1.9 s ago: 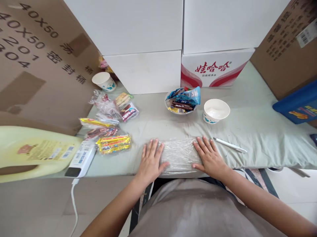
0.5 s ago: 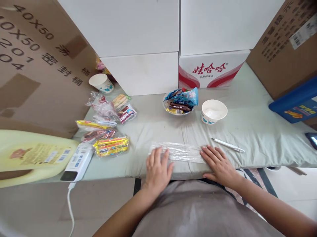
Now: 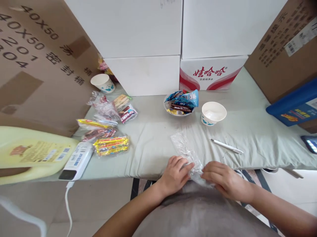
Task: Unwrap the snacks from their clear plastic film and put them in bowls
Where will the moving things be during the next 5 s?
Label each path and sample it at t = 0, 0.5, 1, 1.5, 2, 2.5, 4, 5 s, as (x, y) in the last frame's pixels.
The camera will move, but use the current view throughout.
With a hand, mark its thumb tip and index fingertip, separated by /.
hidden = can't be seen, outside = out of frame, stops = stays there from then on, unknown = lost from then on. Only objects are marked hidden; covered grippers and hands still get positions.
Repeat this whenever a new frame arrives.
clear plastic film: (191, 160) (183, 148) (184, 146) (186, 151) (183, 147) (184, 146) hidden hidden
white paper bowl with teal pattern: (213, 114) (213, 114) (213, 114) (213, 114) (213, 114) (213, 114) (226, 114) (253, 65)
left hand: (189, 174)/(195, 163) (183, 169)/(186, 158) (181, 148)/(180, 147) (182, 150)/(183, 141) (179, 149)/(184, 141) (182, 150)/(184, 150) (179, 148)/(182, 147) (176, 142)/(180, 139)
right hand: (212, 178)/(201, 178) (179, 137)/(178, 132) (186, 132)/(186, 128) (190, 172)/(182, 163) (187, 148)/(182, 147) (187, 137)/(185, 136) (227, 125)/(224, 125) (187, 108)/(189, 111)

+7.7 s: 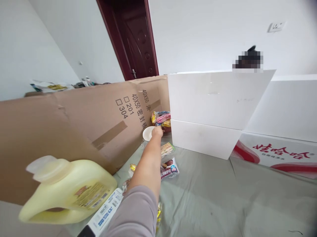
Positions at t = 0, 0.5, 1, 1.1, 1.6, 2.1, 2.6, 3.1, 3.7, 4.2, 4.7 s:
white paper bowl with teal pattern: (149, 134) (130, 131) (121, 171) (138, 191) outside outside stops
pink translucent plastic bowl: (164, 126) (154, 118) (174, 153) (200, 180) outside outside outside (217, 201) (196, 176) (192, 162) (189, 160)
bunch of film-wrapped pink and yellow snacks: (162, 119) (149, 110) (168, 132) (194, 157) outside outside outside (214, 187) (187, 173) (185, 175) (181, 176)
left hand: (164, 131)/(162, 129) (150, 127)/(148, 126) (160, 163)/(153, 159) (181, 189)/(173, 183) outside outside outside/(255, 195) (216, 204)/(203, 154) (193, 184)/(193, 146) (196, 178)/(194, 152) (193, 175)/(193, 154)

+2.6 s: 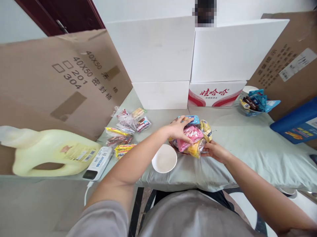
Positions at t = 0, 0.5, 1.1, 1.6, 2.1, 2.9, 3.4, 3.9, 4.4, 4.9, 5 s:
white paper bowl with teal pattern: (164, 159) (164, 159) (164, 159) (164, 159) (164, 159) (164, 159) (164, 159) (164, 159) (164, 159) (172, 155) (185, 152)
pink translucent plastic bowl: (192, 144) (171, 126) (159, 120) (156, 114) (154, 113) (154, 102) (155, 102) (172, 90) (193, 116) stops
bunch of film-wrapped pink and yellow snacks: (192, 135) (168, 119) (152, 118) (150, 120) (149, 122) (149, 124) (150, 122) (150, 126) stops
left hand: (192, 146)/(193, 118) (171, 128)/(162, 105) (158, 124)/(153, 100) (158, 120)/(156, 105) (158, 120)/(157, 109) (156, 125)/(156, 110) (171, 123)/(168, 114) (165, 115)/(163, 109) (166, 107)/(160, 103) (169, 128)/(169, 123) (171, 130)/(171, 121)
right hand: (201, 146)/(200, 142) (179, 122)/(177, 111) (157, 110)/(157, 99) (151, 101)/(151, 94) (150, 103)/(146, 95) (162, 101)/(156, 91) (162, 101)/(157, 93) (188, 94)/(183, 82) (205, 115)/(207, 114) (182, 165)/(179, 167) (197, 161)/(193, 163)

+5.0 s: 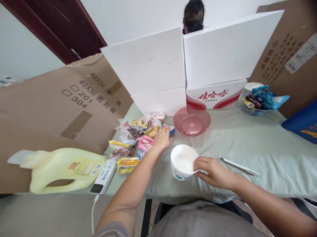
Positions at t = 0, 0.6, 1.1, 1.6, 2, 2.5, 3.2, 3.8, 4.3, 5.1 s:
white paper bowl with teal pattern: (184, 162) (232, 125) stops
white pen-shaped cutter: (240, 167) (240, 167) (213, 161) (241, 159) (247, 159) stops
small blue snack packet: (171, 132) (179, 146) (194, 169) (195, 168) (194, 168) (195, 163) (200, 165) (200, 157) (195, 128) (195, 128)
small blue snack packet: hidden hidden hidden hidden (195, 164) (195, 159) (199, 160) (197, 152) (197, 139) (197, 120)
clear plastic film: (170, 130) (178, 143) (195, 168) (195, 167) (188, 165) (195, 162) (197, 175) (195, 173) (194, 173) (191, 172)
left hand: (171, 138)/(170, 129) (180, 150)/(184, 140) (184, 161)/(187, 159) (195, 168)/(191, 163) (179, 159)/(176, 159) (185, 166)/(187, 160) (194, 170)/(196, 161) (194, 177)/(187, 152) (194, 176)/(187, 153) (189, 171)/(186, 162)
right hand: (196, 172)/(193, 174) (235, 144)/(232, 136) (217, 162)/(210, 157) (239, 159)/(234, 157) (206, 164)/(201, 164) (211, 163)/(207, 156) (210, 166)/(205, 159) (198, 144)/(190, 141) (191, 156)/(191, 152) (192, 170)/(192, 164)

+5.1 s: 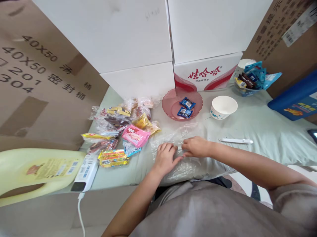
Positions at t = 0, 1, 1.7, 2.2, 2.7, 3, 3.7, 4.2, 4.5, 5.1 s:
clear plastic film: (182, 157) (188, 156) (189, 154) (183, 145) (185, 145) (190, 143) (190, 151) (188, 149) (187, 149) (206, 163)
left hand: (180, 157)/(177, 148) (182, 141)/(183, 131) (163, 166)/(164, 170) (159, 143)/(157, 138) (185, 152)/(183, 138) (170, 167)/(171, 153) (161, 157)/(164, 157) (169, 146)/(169, 142) (183, 160)/(179, 143) (205, 181)/(209, 167)
right hand: (184, 156)/(184, 150) (196, 147)/(195, 133) (220, 164)/(217, 164) (207, 137)/(208, 131) (191, 149)/(190, 135) (211, 168)/(207, 147) (219, 161)/(215, 160) (205, 146)/(206, 140) (198, 166)/(197, 144) (229, 188)/(219, 187)

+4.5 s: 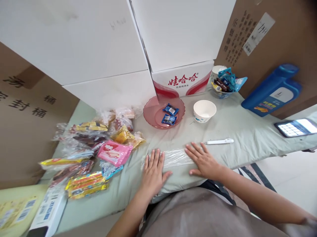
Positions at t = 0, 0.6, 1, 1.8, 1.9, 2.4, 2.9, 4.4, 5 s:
clear plastic film: (174, 157) (194, 170) (187, 157) (186, 156) (186, 156) (186, 159) (187, 158) hidden hidden
left hand: (171, 170)/(165, 153) (195, 190)/(198, 174) (188, 184)/(179, 155) (182, 156)/(182, 157) (182, 157)/(183, 157) (180, 157)/(185, 156) (181, 159)/(187, 156) (178, 153)/(180, 145) (141, 143)/(141, 135)
right hand: (187, 175)/(184, 151) (217, 194)/(209, 194) (187, 147)/(183, 141) (188, 138)/(189, 138) (195, 134)/(194, 133) (192, 176)/(187, 175) (191, 175)/(184, 174) (200, 113)/(198, 113) (211, 123)/(209, 121)

